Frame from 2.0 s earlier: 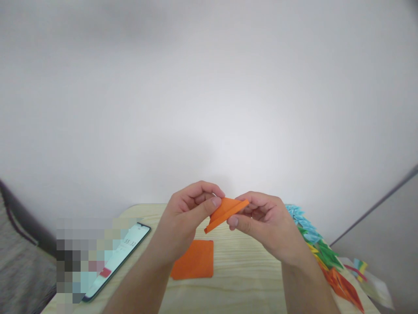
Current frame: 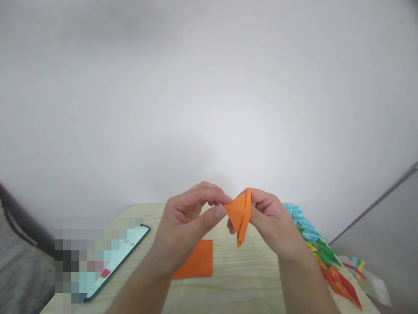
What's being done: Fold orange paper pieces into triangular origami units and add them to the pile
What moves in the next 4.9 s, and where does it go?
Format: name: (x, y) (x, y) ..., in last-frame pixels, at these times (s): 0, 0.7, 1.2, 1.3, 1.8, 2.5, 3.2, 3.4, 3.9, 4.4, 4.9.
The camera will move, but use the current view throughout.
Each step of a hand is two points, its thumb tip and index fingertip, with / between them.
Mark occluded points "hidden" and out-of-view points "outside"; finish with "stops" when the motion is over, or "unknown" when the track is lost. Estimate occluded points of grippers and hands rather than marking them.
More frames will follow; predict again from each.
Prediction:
folded orange origami paper: (240, 213) (240, 216) (236, 215) (235, 216) (228, 215) (231, 203) (234, 193) (228, 197) (224, 201) stops
left hand: (226, 209)/(231, 203) (228, 210)/(234, 204) (226, 205)/(230, 203) (224, 204)/(228, 202) (224, 198)/(225, 200) (224, 197)/(225, 185) (226, 205)/(230, 193) (221, 201)/(225, 198) (219, 197)/(222, 196) (217, 198)/(214, 196) (213, 199)/(213, 194)
right hand: (236, 205)/(231, 214) (227, 211)/(228, 216) (227, 211)/(224, 215) (227, 211)/(222, 210) (228, 206)/(227, 212) (225, 206)/(225, 214) (232, 197)/(232, 194) (230, 199)/(231, 194) (229, 202)/(232, 195) (229, 206)/(229, 194) (231, 204)/(226, 199)

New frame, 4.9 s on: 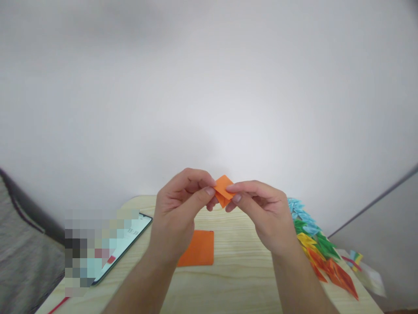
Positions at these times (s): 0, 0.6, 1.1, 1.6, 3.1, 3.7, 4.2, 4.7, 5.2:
folded orange origami paper: (224, 191) (231, 193) (234, 195) (236, 199) (232, 194) (236, 195) (236, 201) (226, 202) (234, 193)
left hand: (215, 191)/(215, 186) (223, 199)/(225, 191) (225, 198)/(227, 202) (226, 201)/(228, 207) (222, 191)/(225, 198) (225, 195)/(227, 203) (229, 199)/(230, 205) (225, 193)/(224, 196) (228, 202)/(229, 198)
right hand: (233, 196)/(228, 190) (234, 198)/(235, 178) (233, 197)/(234, 191) (232, 201)/(234, 198) (229, 204)/(224, 207) (230, 203)/(227, 204) (225, 204)/(224, 214) (228, 203)/(226, 202) (239, 195)/(240, 185)

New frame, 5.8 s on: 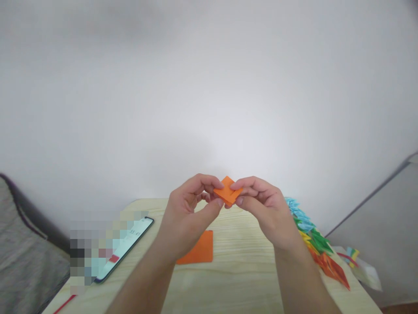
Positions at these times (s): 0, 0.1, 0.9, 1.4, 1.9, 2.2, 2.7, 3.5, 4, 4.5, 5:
folded orange origami paper: (228, 192) (228, 199) outside outside outside outside outside stops
left hand: (222, 198)/(222, 191) (222, 205)/(222, 198) outside outside outside outside outside outside/(230, 313) outside outside outside/(234, 308)
right hand: (235, 199)/(232, 190) (235, 206)/(232, 198) outside outside outside outside (240, 313)/outside (240, 313)/outside outside outside outside

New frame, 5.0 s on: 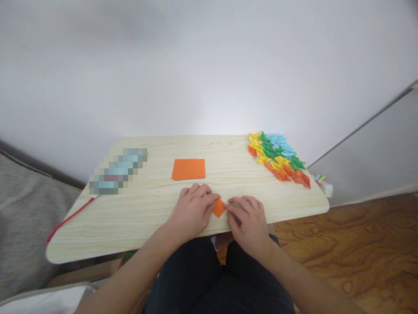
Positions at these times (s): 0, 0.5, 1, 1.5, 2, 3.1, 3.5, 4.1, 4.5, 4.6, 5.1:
folded orange origami paper: (219, 208) (224, 203) (222, 206) (220, 205) (220, 204) (220, 204) (221, 205) (220, 206) (215, 201) (214, 196) (219, 148)
left hand: (213, 204)/(220, 201) (215, 201)/(217, 203) (216, 208)/(219, 209) (213, 209)/(214, 212) (215, 207)/(214, 211) (216, 206)/(212, 210) (216, 206)/(222, 203) (213, 212)/(222, 203) (210, 203)/(219, 200) (210, 198)/(218, 197) (214, 149)/(220, 147)
right hand: (230, 213)/(224, 208) (227, 208)/(229, 199) (230, 206)/(226, 206) (229, 209)/(227, 209) (227, 204)/(229, 206) (226, 203)/(230, 205) (228, 204)/(228, 205) (226, 206)/(227, 205) (223, 200)/(222, 202) (221, 197)/(221, 199) (223, 146)/(223, 152)

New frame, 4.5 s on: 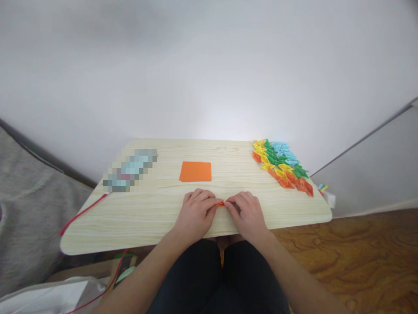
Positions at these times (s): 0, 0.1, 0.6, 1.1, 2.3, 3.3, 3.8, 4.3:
folded orange origami paper: (221, 203) (220, 199) (228, 153) (226, 89) (222, 87) (219, 84) (222, 89) (222, 104)
left hand: (216, 205)/(224, 203) (216, 200)/(223, 200) (224, 153)/(229, 152) (224, 95)/(226, 92) (216, 82)/(225, 76) (221, 83)/(219, 83) (218, 88)/(221, 89) (218, 102)/(224, 104)
right hand: (228, 203)/(227, 205) (227, 199)/(226, 202) (232, 151)/(231, 157) (235, 86)/(231, 95) (226, 88)/(227, 79) (222, 91)/(219, 88) (223, 92)/(219, 95) (226, 104)/(223, 105)

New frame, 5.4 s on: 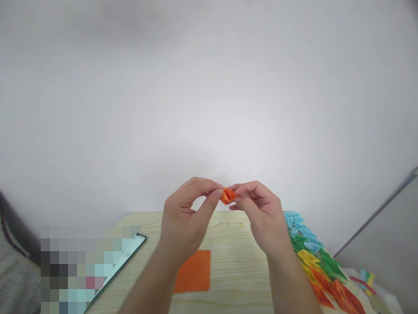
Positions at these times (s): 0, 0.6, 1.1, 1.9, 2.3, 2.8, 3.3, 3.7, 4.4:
folded orange origami paper: (228, 195) (228, 199) (230, 208) (237, 193) (242, 187) (238, 190) (235, 191) (231, 195) (227, 194)
left hand: (221, 194)/(226, 193) (221, 194)/(226, 192) (226, 202)/(233, 200) (230, 200)/(240, 190) (232, 201)/(242, 185) (230, 197)/(238, 186) (226, 193)/(232, 190) (227, 194)/(235, 190) (230, 196)/(228, 188)
right hand: (237, 195)/(236, 195) (226, 208)/(224, 200) (229, 204)/(233, 196) (236, 190)/(237, 196) (238, 188)/(242, 195) (235, 191)/(238, 190) (230, 194)/(234, 190) (235, 190)/(233, 193) (232, 200)/(232, 194)

